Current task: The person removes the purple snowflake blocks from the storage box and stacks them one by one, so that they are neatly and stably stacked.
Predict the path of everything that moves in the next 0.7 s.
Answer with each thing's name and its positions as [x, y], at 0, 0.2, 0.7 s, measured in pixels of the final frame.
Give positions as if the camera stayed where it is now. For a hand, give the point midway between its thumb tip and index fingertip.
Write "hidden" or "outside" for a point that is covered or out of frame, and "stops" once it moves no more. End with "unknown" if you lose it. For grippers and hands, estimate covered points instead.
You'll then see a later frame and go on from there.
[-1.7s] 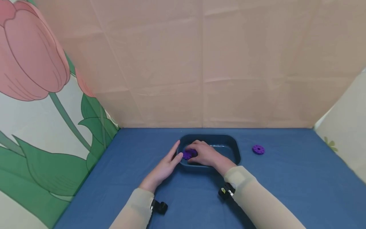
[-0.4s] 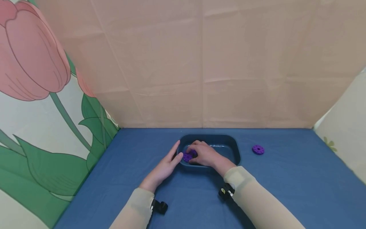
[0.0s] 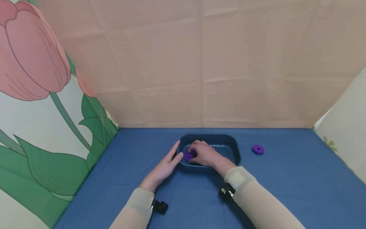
purple snowflake block: [189, 156] [189, 154] [200, 147]
right hand: [195, 157] [196, 154] [206, 148]

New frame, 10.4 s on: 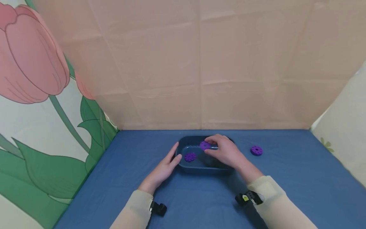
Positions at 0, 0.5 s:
purple snowflake block: [205, 146] [220, 143]
right hand: [211, 147] [226, 143]

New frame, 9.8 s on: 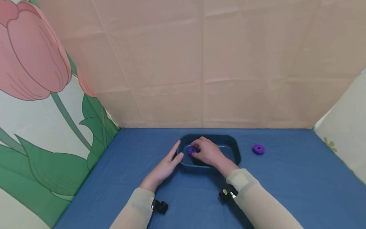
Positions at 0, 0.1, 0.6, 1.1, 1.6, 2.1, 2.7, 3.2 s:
purple snowflake block: [193, 151] [194, 149] [208, 145] [228, 140] [250, 139] [261, 144] [259, 147] [259, 148]
right hand: [198, 150] [200, 149] [213, 146] [234, 141] [256, 139] [267, 144] [265, 147] [265, 148]

